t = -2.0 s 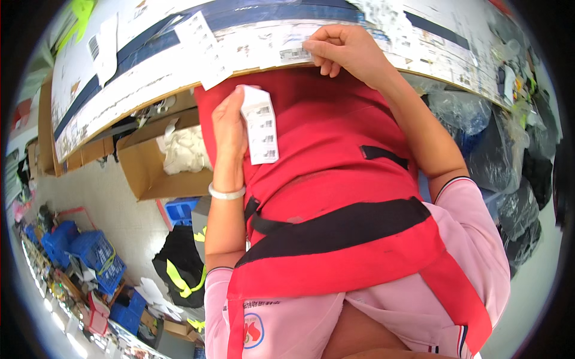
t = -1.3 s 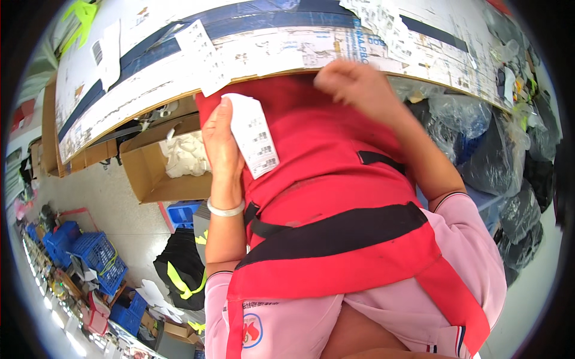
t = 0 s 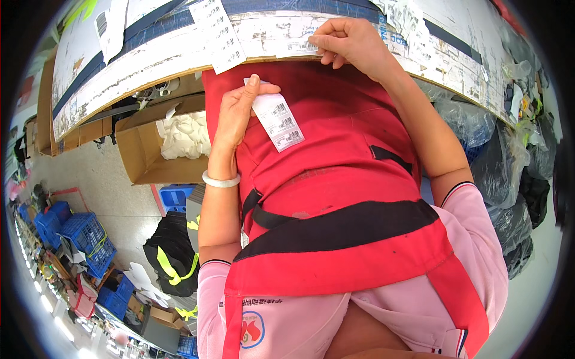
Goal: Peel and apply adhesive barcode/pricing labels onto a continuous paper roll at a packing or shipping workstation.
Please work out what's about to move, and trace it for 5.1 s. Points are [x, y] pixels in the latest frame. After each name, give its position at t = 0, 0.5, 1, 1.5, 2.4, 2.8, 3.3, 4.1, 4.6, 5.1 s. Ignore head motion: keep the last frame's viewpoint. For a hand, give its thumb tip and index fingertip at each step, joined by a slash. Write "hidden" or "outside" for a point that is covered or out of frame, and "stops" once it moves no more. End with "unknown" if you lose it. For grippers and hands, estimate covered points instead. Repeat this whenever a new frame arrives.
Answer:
white barcode label backing strip: [275, 116] [275, 117] [276, 116] [278, 115] [288, 113] [282, 110] [281, 118] stops
small barcode sticker: [275, 109] [274, 111] [275, 110] [276, 108] [287, 105] [273, 99] [301, 49] [294, 46] stops
small barcode sticker: [281, 125] [281, 125] [281, 124] [283, 123] [294, 121] [286, 111] [287, 128] stops
small barcode sticker: [287, 139] [287, 139] [287, 139] [290, 138] [303, 135] [290, 127] [293, 142] stops
left hand: [255, 77]/[276, 91] [257, 80]/[276, 90] [259, 82]/[275, 89] [255, 76]/[277, 86] [275, 97]/[280, 86] [280, 108]/[282, 96] [260, 83]/[280, 97] [269, 90]/[279, 96] stops
right hand: [314, 39]/[315, 44] [304, 40]/[308, 45] [304, 38]/[309, 44] [313, 37]/[314, 44] [300, 107]/[305, 111] [291, 91]/[292, 94] [313, 43]/[313, 47] [309, 38]/[310, 44] [308, 38]/[310, 44] [303, 39]/[306, 44]

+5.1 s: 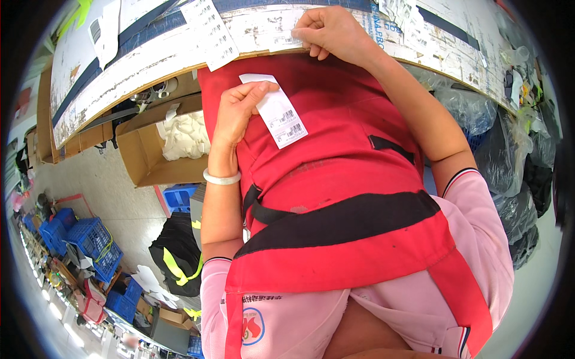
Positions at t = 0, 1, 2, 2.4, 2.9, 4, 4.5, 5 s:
white barcode label backing strip: [276, 110] [279, 99] [274, 103] [273, 103] [274, 103] [273, 97] [271, 91] [267, 81]
small barcode sticker: [283, 118] [288, 108] [292, 40] [288, 39] [287, 39] [406, 35] hidden hidden
small barcode sticker: [289, 133] [296, 123] [282, 129] [281, 129] [281, 128] [284, 120] [286, 113] [278, 89]
left hand: [265, 85]/[275, 88] [274, 96]/[279, 87] [260, 82]/[278, 94] [266, 85]/[278, 94] [267, 87]/[278, 92] [274, 98]/[277, 84] [274, 98]/[276, 88] [279, 95]/[283, 91]
right hand: [295, 31]/[299, 37] [334, 75]/[335, 77] [305, 33]/[306, 36] [300, 30]/[302, 36] [300, 29]/[303, 36] [414, 42]/[423, 48] [298, 107]/[302, 108] [292, 86]/[294, 90]

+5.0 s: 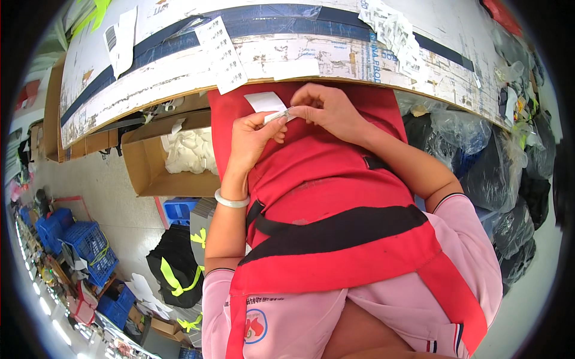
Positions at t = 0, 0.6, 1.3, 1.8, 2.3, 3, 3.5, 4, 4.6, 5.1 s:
white barcode label backing strip: [270, 107] [272, 118] [271, 118] [272, 119] [271, 118] [271, 118] [271, 117] [265, 117] [201, 152] hidden
small barcode sticker: [280, 115] [294, 57] [262, 40] [274, 35] [292, 67] [290, 67] [288, 68] [374, 54] hidden hidden
left hand: [281, 121]/[284, 117] [256, 105]/[279, 116] [259, 109]/[276, 117] [261, 108]/[277, 115] [261, 109]/[276, 115] [262, 110]/[276, 115] [262, 110]/[276, 114] [262, 116]/[266, 107] [192, 148]/[194, 139] [228, 182]/[227, 176]
right hand: [293, 113]/[295, 117] [311, 75]/[307, 59] [285, 81]/[274, 46] [288, 71]/[284, 40] [301, 60]/[303, 63] [299, 61]/[304, 65] [295, 61]/[301, 65] [389, 56]/[385, 58] [401, 95]/[402, 89] [439, 229]/[437, 221]

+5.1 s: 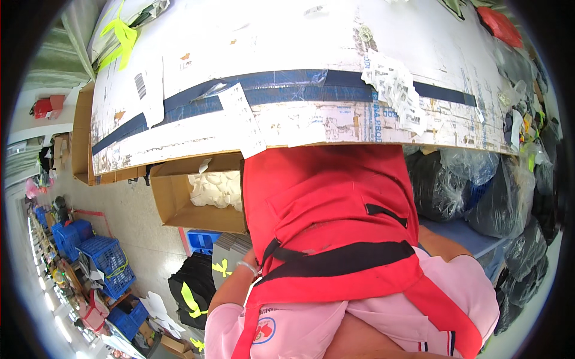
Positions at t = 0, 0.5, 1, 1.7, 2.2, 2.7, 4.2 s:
white barcode label backing strip: [242, 120] [242, 120] [242, 120] [242, 120] [249, 125] [247, 125] [296, 201]
left hand: [249, 219]/[248, 214] [252, 205]/[250, 201] [248, 224]/[245, 219] [242, 163]/[245, 166] [246, 153]/[257, 168] [240, 151]/[260, 162] [302, 171]/[304, 169]
right hand: [443, 263]/[441, 255] [439, 227]/[437, 221] [410, 223]/[410, 218] [399, 172]/[401, 170] [336, 195]/[337, 192] [282, 150]/[284, 148] [314, 166]/[311, 167]

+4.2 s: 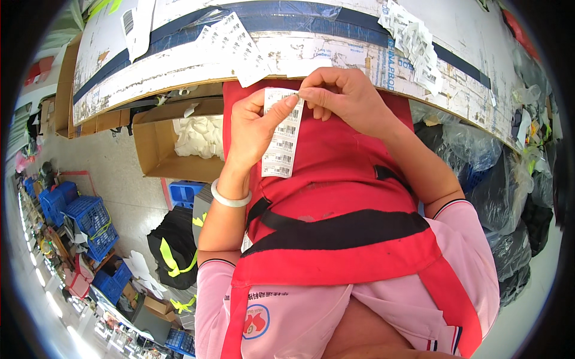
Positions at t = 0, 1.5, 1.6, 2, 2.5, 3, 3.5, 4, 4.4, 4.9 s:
white barcode label backing strip: [281, 133] [288, 145] [287, 146] [282, 140] stops
small barcode sticker: [284, 97] [296, 110] [296, 111] [325, 31] [322, 29] [302, 40] [307, 66] stops
small barcode sticker: [287, 113] [295, 127] [295, 129] [291, 112] stops
left hand: [292, 101]/[295, 100] [305, 116]/[302, 113] [304, 117]/[304, 116] [280, 112]/[285, 111] stops
right hand: [307, 94]/[304, 97] [314, 106]/[311, 112] [313, 110]/[312, 115] [340, 60]/[341, 40] [343, 54]/[339, 33] [320, 75]/[317, 42] [318, 62]/[320, 66] stops

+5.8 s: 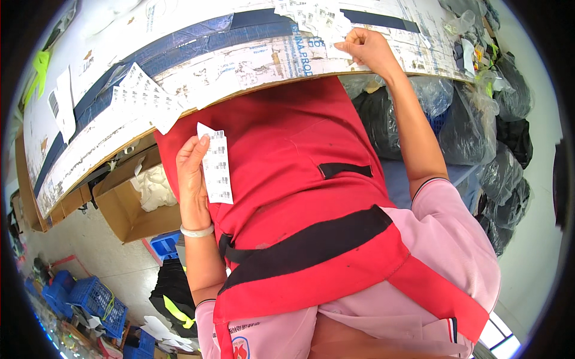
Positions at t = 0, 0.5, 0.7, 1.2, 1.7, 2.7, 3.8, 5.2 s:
small barcode sticker: [217, 136] [220, 132] [221, 133] [211, 135] [176, 92] [203, 64] [210, 71] [213, 90]
left hand: [206, 138]/[210, 138] [210, 137]/[214, 135] [211, 137]/[215, 136] [193, 133]/[204, 135] stops
right hand: [337, 46]/[349, 50] [278, 77]/[279, 69] [233, 128]/[234, 126] [221, 131]/[222, 128] [213, 111]/[185, 88] [236, 97]/[216, 59] [237, 93]/[219, 67] [223, 78]/[230, 82]

